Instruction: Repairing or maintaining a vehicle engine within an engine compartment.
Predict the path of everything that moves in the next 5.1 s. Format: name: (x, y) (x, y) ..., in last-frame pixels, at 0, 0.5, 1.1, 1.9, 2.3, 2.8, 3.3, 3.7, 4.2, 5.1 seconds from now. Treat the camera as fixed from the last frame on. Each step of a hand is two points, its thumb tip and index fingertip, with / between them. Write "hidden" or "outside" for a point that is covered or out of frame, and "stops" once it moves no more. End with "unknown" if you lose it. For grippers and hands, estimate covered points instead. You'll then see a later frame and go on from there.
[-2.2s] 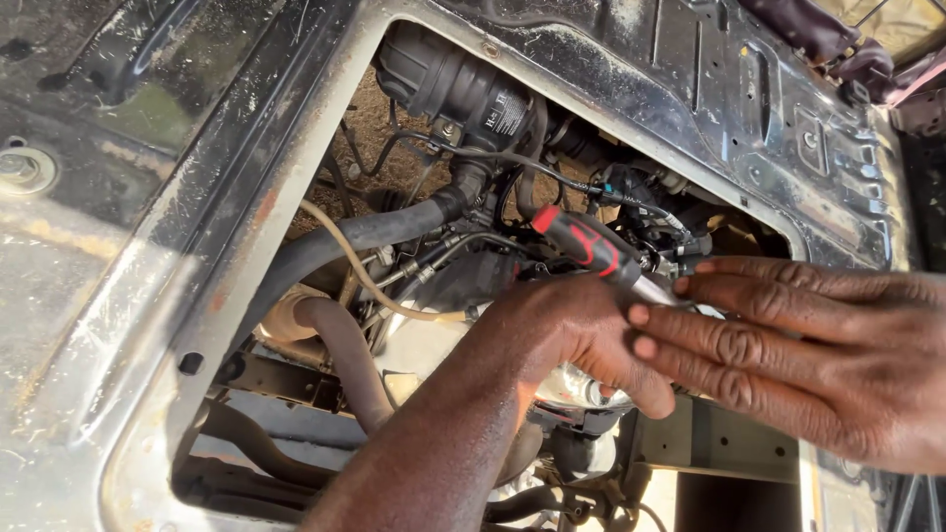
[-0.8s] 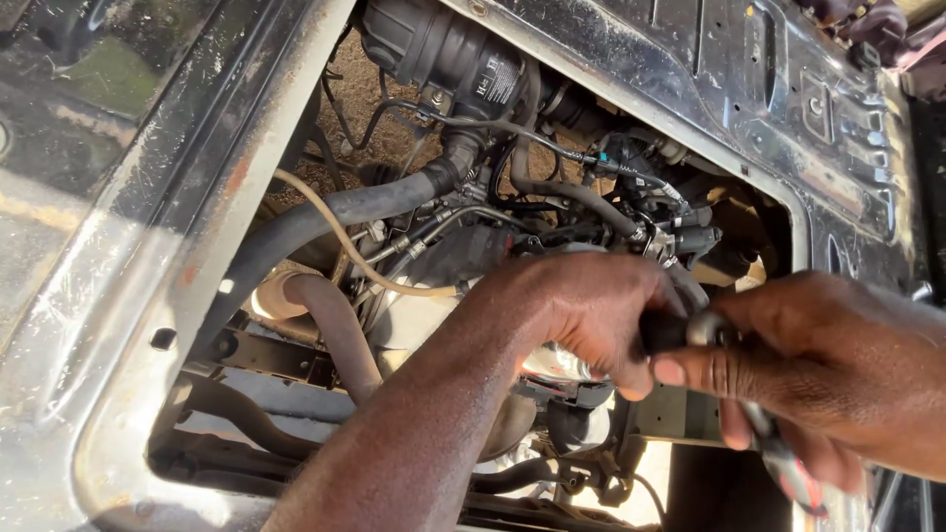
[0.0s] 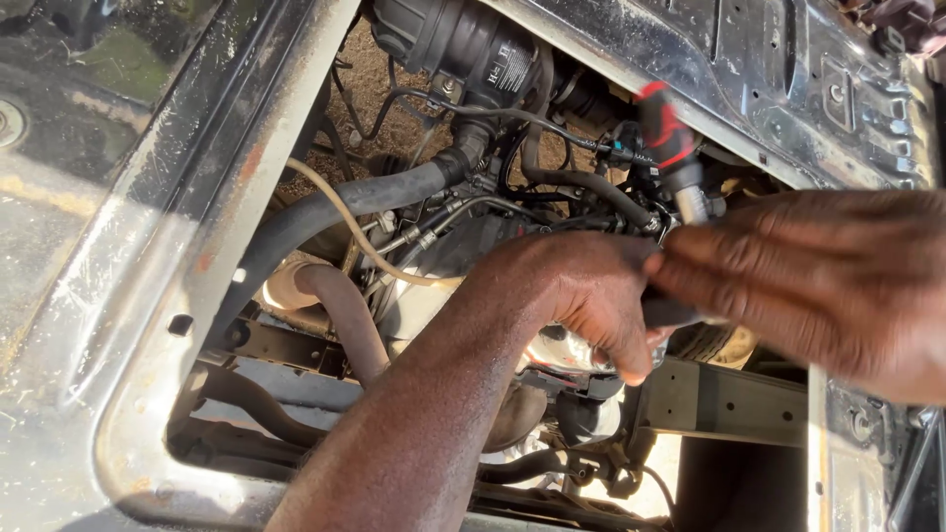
ratchet wrench with red and black handle and socket extension: (689, 204) (733, 173) (917, 251) (871, 247) (861, 251) (856, 235) (829, 261) (816, 265) (856, 386) (783, 293)
left hand: (619, 374)/(630, 350) (632, 377)/(673, 347) (836, 320)/(845, 275) (798, 304)/(801, 277) (795, 307)/(775, 280) (784, 297)/(782, 261) (791, 306)/(786, 273) (786, 310)/(781, 280) (776, 299)/(774, 285) (760, 317)/(769, 308)
right hand: (728, 319)/(659, 284) (795, 277)/(723, 242) outside (903, 289)/(899, 222) (901, 300)/(884, 245) (882, 277)/(875, 239) (859, 307)/(831, 254) (840, 307)/(825, 269) (820, 300)/(808, 258) (824, 289)/(802, 268)

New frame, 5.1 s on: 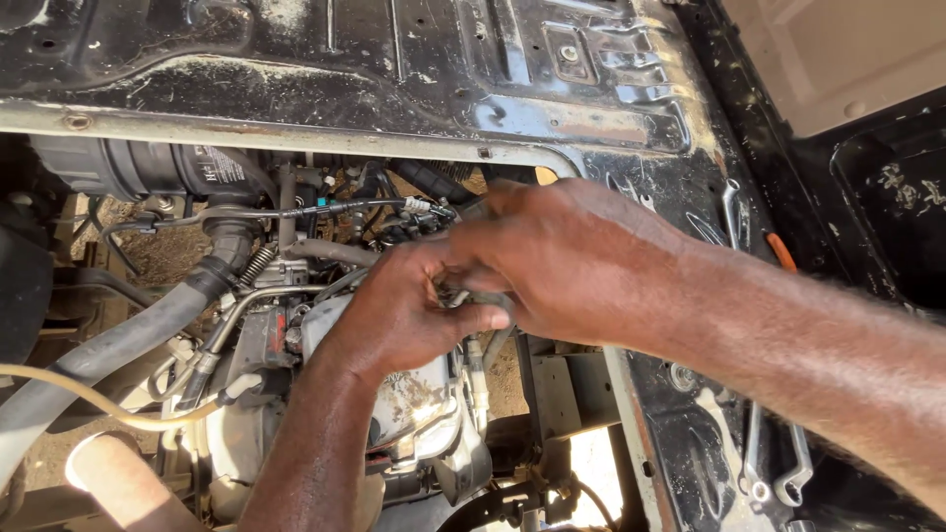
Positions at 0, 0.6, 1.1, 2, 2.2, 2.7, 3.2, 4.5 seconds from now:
ratchet wrench with red and black handle and socket extension: (480, 281) (489, 269) (472, 239) (471, 243) (571, 353) (476, 252) (487, 251) (482, 236)
left hand: (493, 306)/(496, 294) (477, 292)/(485, 277) (495, 295)/(482, 288) (490, 296)/(487, 277) (481, 292)/(487, 276) (469, 278)/(472, 275) (482, 297)/(498, 272) (505, 281)/(500, 226)
right hand: (489, 269)/(464, 257) (497, 297)/(468, 258) (471, 287)/(464, 240) (461, 272)/(489, 242) (477, 272)/(473, 247) (481, 284)/(471, 245) (543, 266)/(475, 237) (513, 251)/(499, 213)

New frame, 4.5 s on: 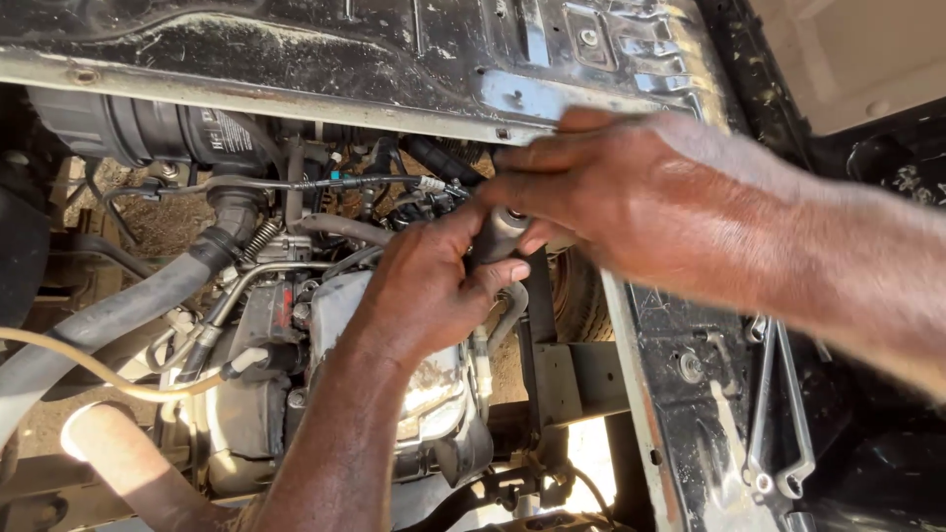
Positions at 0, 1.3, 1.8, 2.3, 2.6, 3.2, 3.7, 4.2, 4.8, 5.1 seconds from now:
ratchet wrench with red and black handle and socket extension: (506, 225) (501, 220) (518, 226) (567, 256) (607, 322) (550, 349) (577, 336) (525, 353) (553, 365) (521, 364)
left hand: (526, 272)/(521, 215) (541, 263)/(535, 231) (523, 262)/(529, 221) (531, 353)/(547, 312) (543, 407)/(579, 348) (541, 408)/(564, 346) (519, 399)/(531, 361) (512, 405)/(526, 373) (525, 406)/(532, 365) (521, 420)/(538, 378)
right hand: (542, 241)/(526, 201) (502, 271)/(498, 191) (485, 252)/(530, 210) (561, 308)/(548, 253) (589, 373)/(588, 314) (605, 375)/(561, 370) (541, 405)/(517, 367) (529, 392)/(505, 366) (484, 436)/(463, 368) (529, 399)/(529, 364)

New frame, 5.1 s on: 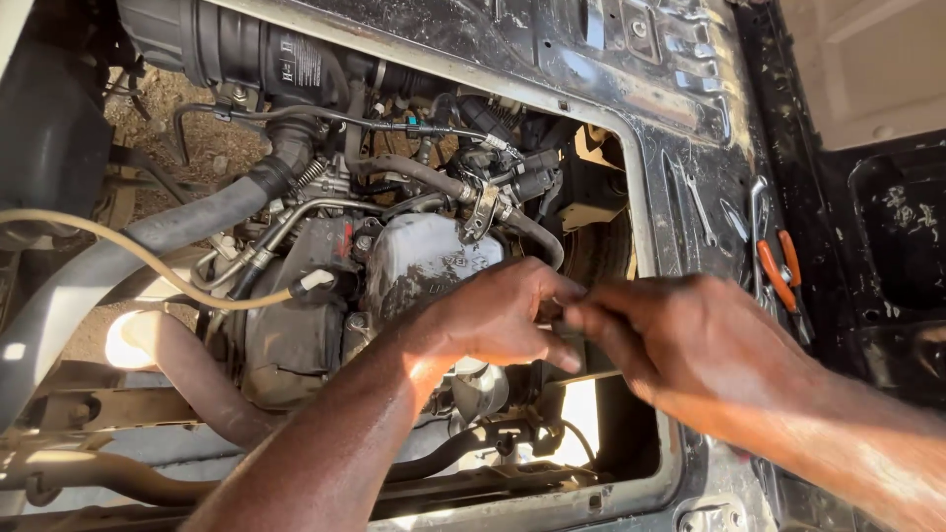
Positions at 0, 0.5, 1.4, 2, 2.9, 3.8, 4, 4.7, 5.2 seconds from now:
ratchet wrench with red and black handle and socket extension: (584, 313) (627, 321) (599, 334) (605, 327) (595, 325) (612, 311) (606, 323) (617, 310) (649, 306)
left hand: (577, 361)/(592, 329) (577, 353)/(585, 327) (570, 356)/(591, 338) (580, 352)/(584, 327) (575, 366)/(583, 349) (574, 351)/(570, 332) (577, 353)/(585, 333) (573, 350)/(577, 335) (588, 364)/(588, 327)
right hand: (596, 340)/(590, 315) (613, 353)/(609, 314) (621, 343)/(611, 325) (595, 358)/(581, 295) (598, 328)/(609, 314) (613, 340)/(601, 309) (693, 332)/(604, 296) (635, 352)/(596, 266) (650, 331)/(670, 278)

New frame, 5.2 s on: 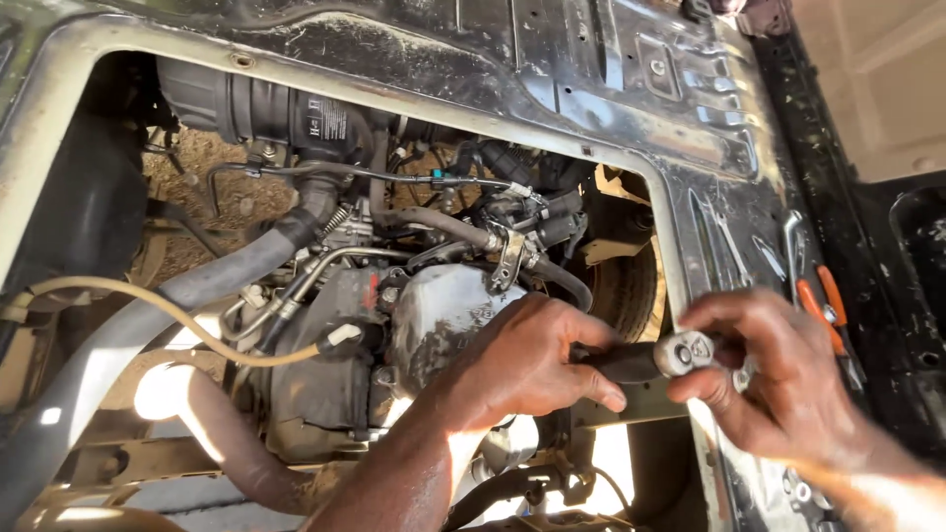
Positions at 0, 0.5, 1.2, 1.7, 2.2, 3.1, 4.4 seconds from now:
ratchet wrench with red and black handle and socket extension: (680, 355) (678, 401) (559, 240) (538, 203) (525, 170) (537, 244) (499, 217)
left hand: (620, 414)/(617, 374) (612, 420)/(613, 383) (548, 255)/(524, 246) (520, 230)/(486, 227) (515, 247)/(498, 241) (515, 224)/(474, 259) (522, 219)/(472, 236)
right hand: (682, 381)/(699, 325) (707, 382)/(739, 313) (530, 270)/(519, 240) (496, 233)/(489, 206) (541, 239)/(490, 228) (553, 279)/(546, 225) (542, 249)/(484, 197)

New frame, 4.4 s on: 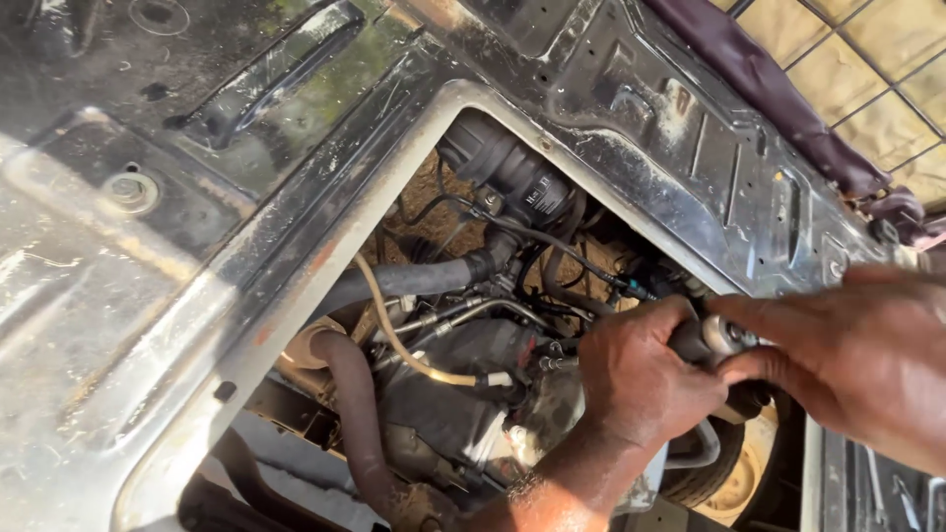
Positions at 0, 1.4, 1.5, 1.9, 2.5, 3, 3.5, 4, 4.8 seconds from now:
ratchet wrench with red and black handle and socket extension: (724, 334) (732, 324) (737, 332) (717, 322) (726, 323) (732, 329) (741, 327) (729, 321) (721, 290)
left hand: (753, 345)/(698, 338) (752, 328)/(705, 328) (747, 337)/(709, 329) (725, 337)/(709, 322) (721, 336)/(704, 322) (728, 331)/(704, 326) (749, 347)/(718, 326) (725, 325)/(704, 326) (720, 337)/(711, 320)
right hand: (751, 377)/(711, 312) (747, 377)/(707, 322) (746, 351)/(713, 301) (738, 349)/(704, 293) (739, 355)/(712, 294) (750, 358)/(733, 330) (729, 361)/(683, 294) (736, 337)/(706, 271) (756, 353)/(684, 291)

